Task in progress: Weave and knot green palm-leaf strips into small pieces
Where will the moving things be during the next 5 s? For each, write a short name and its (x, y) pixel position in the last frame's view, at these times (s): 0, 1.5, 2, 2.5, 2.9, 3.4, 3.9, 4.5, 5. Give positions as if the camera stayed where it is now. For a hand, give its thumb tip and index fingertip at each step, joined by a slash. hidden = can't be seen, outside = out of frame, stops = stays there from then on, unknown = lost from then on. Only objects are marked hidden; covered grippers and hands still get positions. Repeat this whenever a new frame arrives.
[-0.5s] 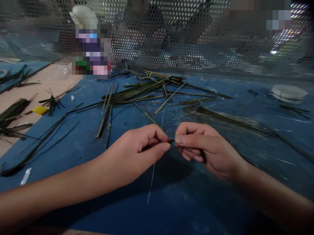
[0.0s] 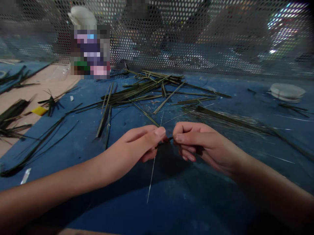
long green palm-leaf strip: (109, 127) (109, 127) (109, 127) (109, 127) (109, 127) (144, 70) (172, 134) (164, 132) (165, 134)
thin pale leaf rib: hidden hidden (102, 192) (98, 214) (101, 209) (99, 209) (127, 178) (132, 180) (137, 175)
small dark knotted leaf piece: (169, 139) (163, 135) (166, 140) hidden hidden hidden hidden hidden hidden
left hand: (167, 131)/(164, 147) (165, 135)/(159, 141) (164, 136)/(159, 142) (168, 162)/(169, 161) (166, 168)/(168, 165) (160, 159)/(163, 160) (154, 125)/(157, 128) (162, 131)/(161, 136) (163, 132)/(167, 128)
right hand: (174, 139)/(181, 145) (163, 139)/(168, 145) (170, 142)/(175, 148) (147, 116)/(149, 114) (116, 108)/(112, 107) (135, 59)/(126, 48) (173, 133)/(168, 135) (166, 134)/(164, 142) (169, 137)/(167, 143)

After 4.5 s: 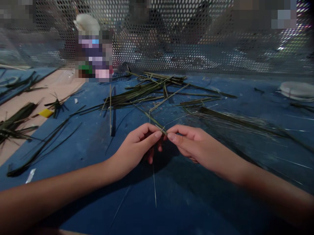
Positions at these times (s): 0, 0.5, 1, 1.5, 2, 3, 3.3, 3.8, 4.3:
long green palm-leaf strip: (166, 133) (167, 136) (170, 134) (169, 133) (168, 138) (167, 129) (168, 135) (166, 133) (160, 130)
thin pale leaf rib: (132, 183) (137, 177) (133, 173) (125, 182) (102, 201) (103, 164) (103, 155) (108, 166) (113, 178)
left hand: (163, 132)/(162, 138) (164, 134)/(168, 129) (161, 131)/(160, 135) (161, 131)/(160, 132) (167, 143)/(166, 146) (160, 135)/(164, 135) (163, 142)/(168, 142) (164, 137)/(161, 140) (156, 125)/(153, 129)
right hand: (167, 135)/(165, 144) (170, 138)/(168, 145) (176, 136)/(178, 142) (176, 136)/(175, 141) (168, 137)/(166, 141) (167, 132)/(168, 141) (165, 133)/(168, 142) (167, 133)/(168, 143) (162, 139)/(168, 150)

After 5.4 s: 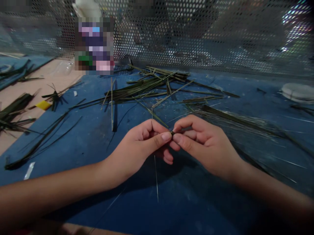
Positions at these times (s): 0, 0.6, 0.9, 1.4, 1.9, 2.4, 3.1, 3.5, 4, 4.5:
long green palm-leaf strip: (173, 134) (175, 130) (173, 130) (174, 126) (174, 125) (167, 131) (175, 128) (172, 133) (172, 133) (174, 129)
thin pale leaf rib: (120, 194) (137, 194) hidden hidden hidden hidden hidden hidden hidden hidden
left hand: (174, 135)/(168, 139) (172, 133)/(170, 145) (170, 134)/(166, 142) (171, 131)/(169, 138) (166, 129)/(163, 136) (157, 133)/(160, 131) (168, 129)/(166, 143) (168, 131)/(166, 145) (172, 133)/(167, 137) (170, 131)/(165, 136)
right hand: (173, 138)/(173, 135) (178, 129)/(178, 127) (175, 131)/(174, 131) (178, 126)/(178, 125) (179, 128)/(178, 126) (170, 132)/(170, 131) (180, 123)/(180, 134) (176, 128)/(174, 139) (173, 128)/(179, 140) (183, 123)/(182, 129)

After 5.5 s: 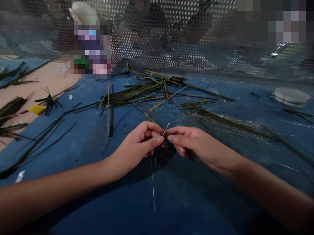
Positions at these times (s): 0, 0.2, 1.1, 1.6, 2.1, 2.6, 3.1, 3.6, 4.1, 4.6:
long green palm-leaf strip: (166, 138) (166, 140) (166, 141) (166, 132) (168, 138) (173, 130) (165, 138) (160, 137) (167, 141) (166, 138)
thin pale leaf rib: (153, 176) (152, 176) (158, 172) (155, 173) (153, 175) (150, 176) (147, 175) (138, 177) (150, 172) (143, 189)
left hand: (166, 138)/(161, 134) (166, 140)/(163, 137) (166, 143)/(163, 149) (162, 136)/(161, 141) (166, 155)/(166, 158) (168, 142)/(162, 148) (163, 138)/(159, 144) (153, 124)/(150, 131) (167, 136)/(162, 145) (168, 140)/(162, 142)
right hand: (167, 139)/(163, 140) (167, 145)/(165, 145) (168, 139)/(171, 145) (170, 132)/(172, 141) (166, 140)/(172, 148) (174, 132)/(177, 147) (167, 138)/(173, 154) (164, 154)/(175, 164) (166, 137)/(166, 139) (167, 137)/(169, 137)

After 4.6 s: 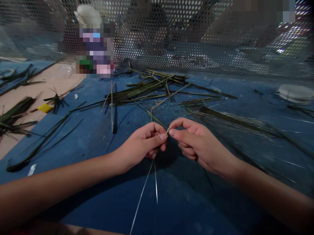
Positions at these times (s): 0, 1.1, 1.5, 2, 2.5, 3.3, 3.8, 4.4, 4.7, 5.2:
long green palm-leaf strip: (168, 133) (170, 138) (167, 136) (163, 139) (169, 138) (168, 125) (169, 135) (178, 123) (175, 125) (182, 117)
thin pale leaf rib: (147, 180) (148, 180) (142, 172) (141, 185) (138, 172) (129, 167) (124, 175) (118, 183) (121, 176) (167, 120)
left hand: (170, 134)/(164, 136) (169, 135)/(166, 140) (167, 135)/(165, 134) (157, 136)/(160, 136) (169, 133)/(167, 145) (162, 126)/(166, 132) (164, 148)/(166, 149) (165, 131)/(163, 142) (164, 133)/(161, 143) (161, 126)/(160, 137)
right hand: (169, 131)/(171, 132) (173, 135)/(173, 134) (170, 136)/(170, 135) (166, 140)/(166, 140) (169, 136)/(168, 136) (172, 126)/(173, 131) (169, 136)/(170, 139) (178, 127)/(171, 128) (177, 123)/(174, 128) (187, 118)/(183, 119)

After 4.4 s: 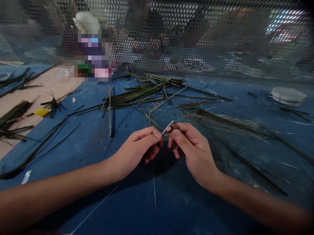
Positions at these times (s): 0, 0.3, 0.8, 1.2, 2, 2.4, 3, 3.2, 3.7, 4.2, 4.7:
long green palm-leaf strip: (174, 127) (172, 129) (178, 121) (167, 136) (174, 133) (172, 134) (172, 138) (173, 140) (173, 142) (164, 134) (162, 135)
thin pale leaf rib: (115, 189) (118, 182) (163, 124) (167, 139) (117, 191) (117, 184) (118, 175) (117, 176) (163, 141) (120, 180) (122, 183)
left hand: (162, 135)/(160, 146) (161, 137)/(158, 146) (158, 130)/(157, 141) (163, 141)/(163, 152) (159, 137)/(158, 149) (159, 141)/(154, 150) (159, 140)/(153, 148) (160, 142)/(153, 150) (162, 143)/(152, 152) (158, 133)/(156, 144) (160, 134)/(159, 145)
right hand: (174, 132)/(168, 132) (174, 127)/(171, 132) (184, 122)/(179, 123) (163, 138)/(162, 146) (174, 132)/(168, 138) (174, 133)/(167, 137) (174, 135)/(168, 140) (174, 135)/(169, 143) (175, 136)/(170, 143) (169, 135)/(166, 143) (164, 145)/(162, 143)

